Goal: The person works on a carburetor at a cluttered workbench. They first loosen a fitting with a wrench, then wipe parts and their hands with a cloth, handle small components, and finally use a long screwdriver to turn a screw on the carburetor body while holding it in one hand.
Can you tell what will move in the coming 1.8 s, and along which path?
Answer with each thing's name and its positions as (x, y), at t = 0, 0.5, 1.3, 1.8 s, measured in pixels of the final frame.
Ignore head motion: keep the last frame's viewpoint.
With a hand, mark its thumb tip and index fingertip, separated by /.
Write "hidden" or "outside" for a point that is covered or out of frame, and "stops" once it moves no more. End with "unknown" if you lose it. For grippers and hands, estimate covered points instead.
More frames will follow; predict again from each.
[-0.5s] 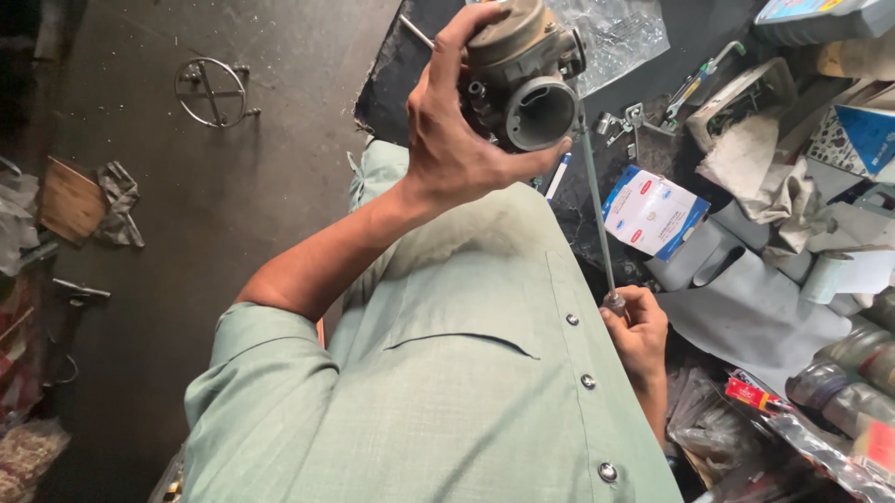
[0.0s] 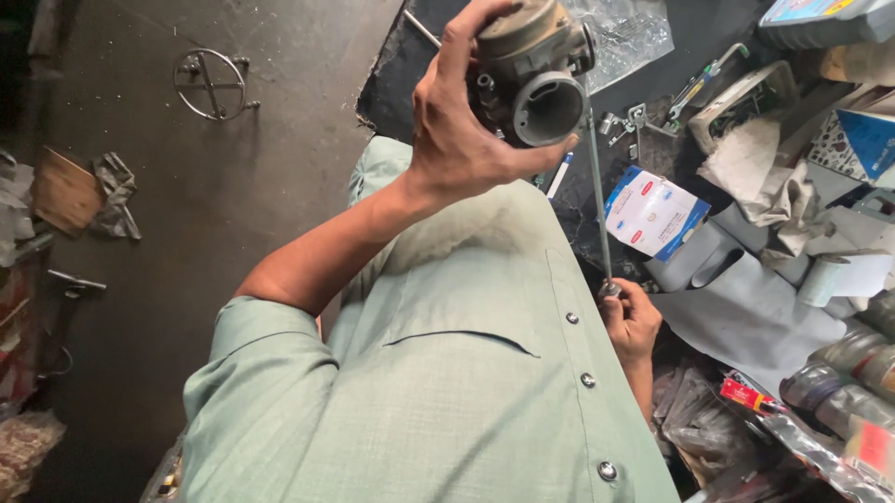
right hand: (607, 291)/(610, 283) (587, 299)/(596, 290) (596, 289)/(579, 292) (586, 273)/(575, 283)

